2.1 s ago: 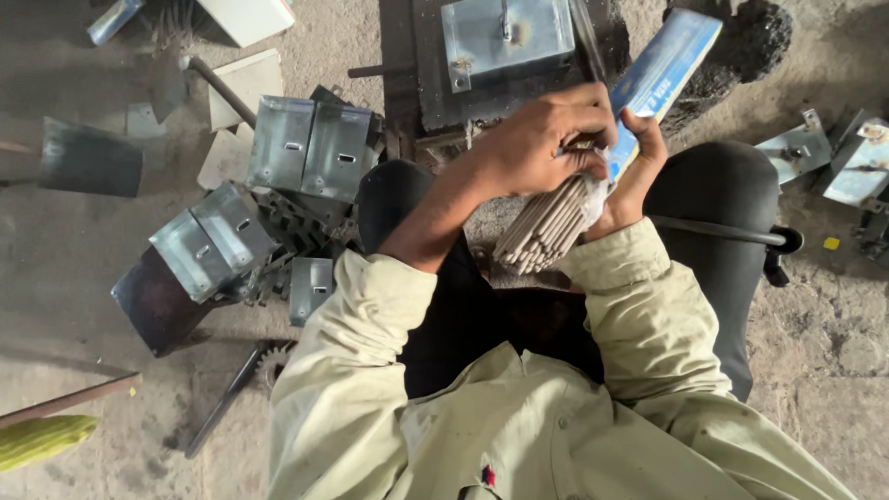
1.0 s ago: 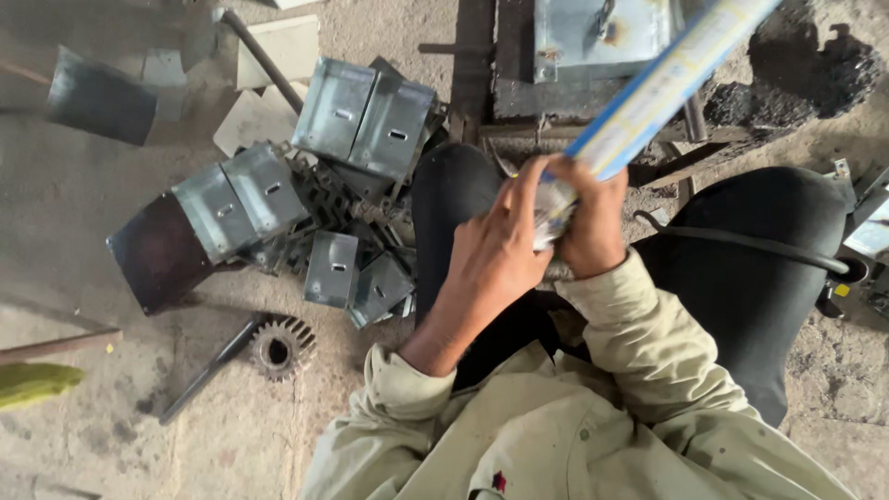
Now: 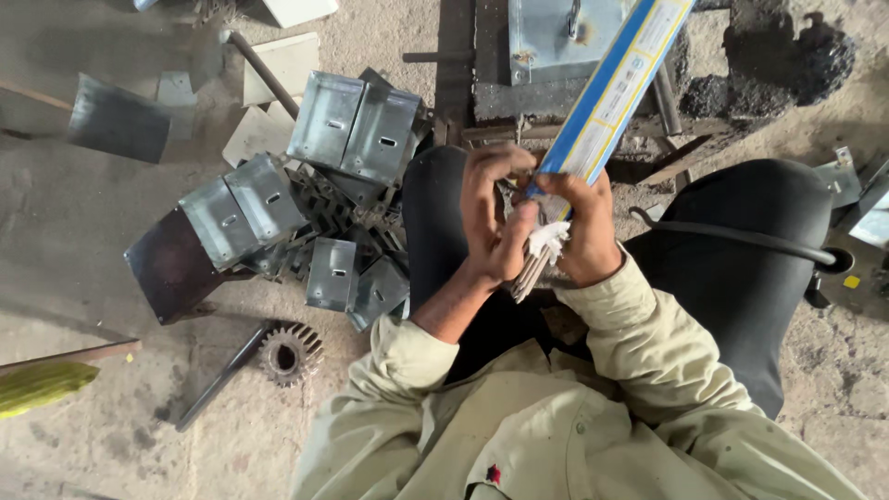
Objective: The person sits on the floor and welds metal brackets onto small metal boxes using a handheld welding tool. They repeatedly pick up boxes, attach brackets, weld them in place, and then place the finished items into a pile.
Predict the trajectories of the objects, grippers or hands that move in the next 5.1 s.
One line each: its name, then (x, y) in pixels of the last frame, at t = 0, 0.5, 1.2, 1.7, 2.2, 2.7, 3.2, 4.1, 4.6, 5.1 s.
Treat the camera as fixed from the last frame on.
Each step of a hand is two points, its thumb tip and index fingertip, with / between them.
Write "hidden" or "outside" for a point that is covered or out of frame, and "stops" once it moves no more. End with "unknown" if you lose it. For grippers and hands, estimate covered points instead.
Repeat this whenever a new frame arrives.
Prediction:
blue box of welding rods: (611, 100) (424, 16) (445, 16) outside stops
welding rod: hidden hidden hidden hidden (432, 99) (333, 275) (535, 312) (618, 37) (521, 27) (553, 32)
black electrode holder with cable: (831, 268) (831, 268) (831, 268) (831, 268) (831, 268) (831, 268) outside (799, 62) (807, 44) (822, 59)
left hand: (524, 205)/(513, 158) (470, 132)/(472, 140) (467, 67)/(453, 78) (457, 66)/(427, 71) (435, 126)/(423, 131) (275, 334)/(282, 333) (524, 233)/(534, 229) (612, 71)/(631, 50) (557, 40)/(554, 30) (562, 35)/(549, 29)
right hand: (550, 186)/(541, 166) (422, 87)/(455, 46) (540, 66)/(535, 43) (576, 275)/(574, 254) (577, 280)/(579, 252) outside/(833, 327) outside (742, 100)/(794, 73) (765, 109)/(815, 66) (752, 113)/(790, 83)

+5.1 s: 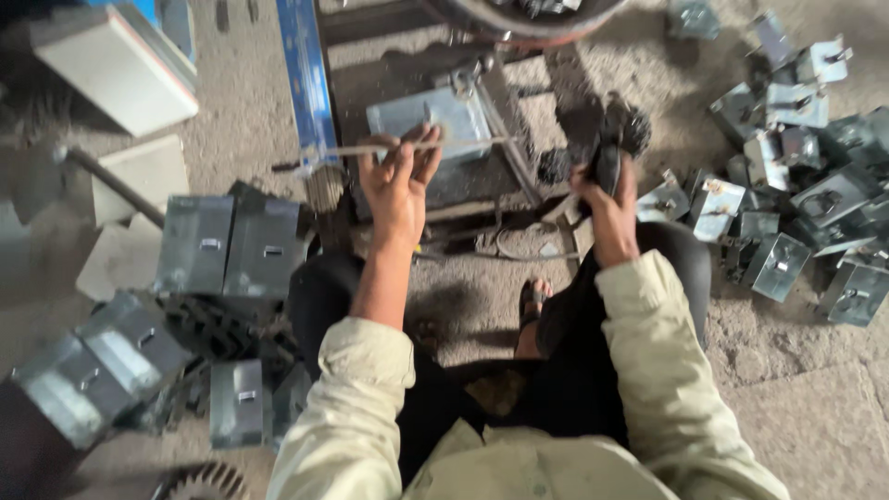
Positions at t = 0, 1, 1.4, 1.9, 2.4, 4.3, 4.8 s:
welding rod: (400, 146) (410, 160) (385, 172) (378, 178) (381, 177) hidden (506, 256)
black electrode holder with cable: (607, 160) (568, 205) (555, 199) (549, 204) (544, 203) hidden (626, 285)
left hand: (409, 147)/(396, 143) (435, 161)/(417, 152) (440, 164)/(427, 157) (441, 162)/(432, 160) (447, 160)/(444, 160) (334, 171)/(325, 169) (306, 157)/(304, 150)
right hand: (579, 183)/(599, 155) (545, 228)/(528, 203) (541, 221)/(530, 203) (534, 225)/(524, 211) (536, 225)/(524, 211) unknown

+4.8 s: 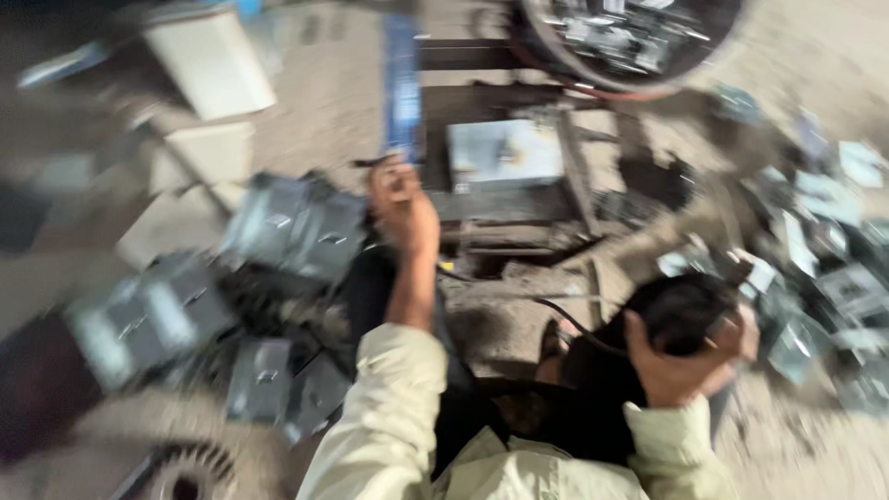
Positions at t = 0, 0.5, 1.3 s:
welding rod: (556, 296) (761, 265) (764, 248)
black electrode holder with cable: (702, 317) (728, 354) (780, 356)
left hand: (406, 164)/(402, 159) (427, 174)/(419, 168) (433, 176)/(431, 168)
right hand: (633, 315)/(746, 314) (651, 347)/(767, 350) (715, 351)/(823, 364)

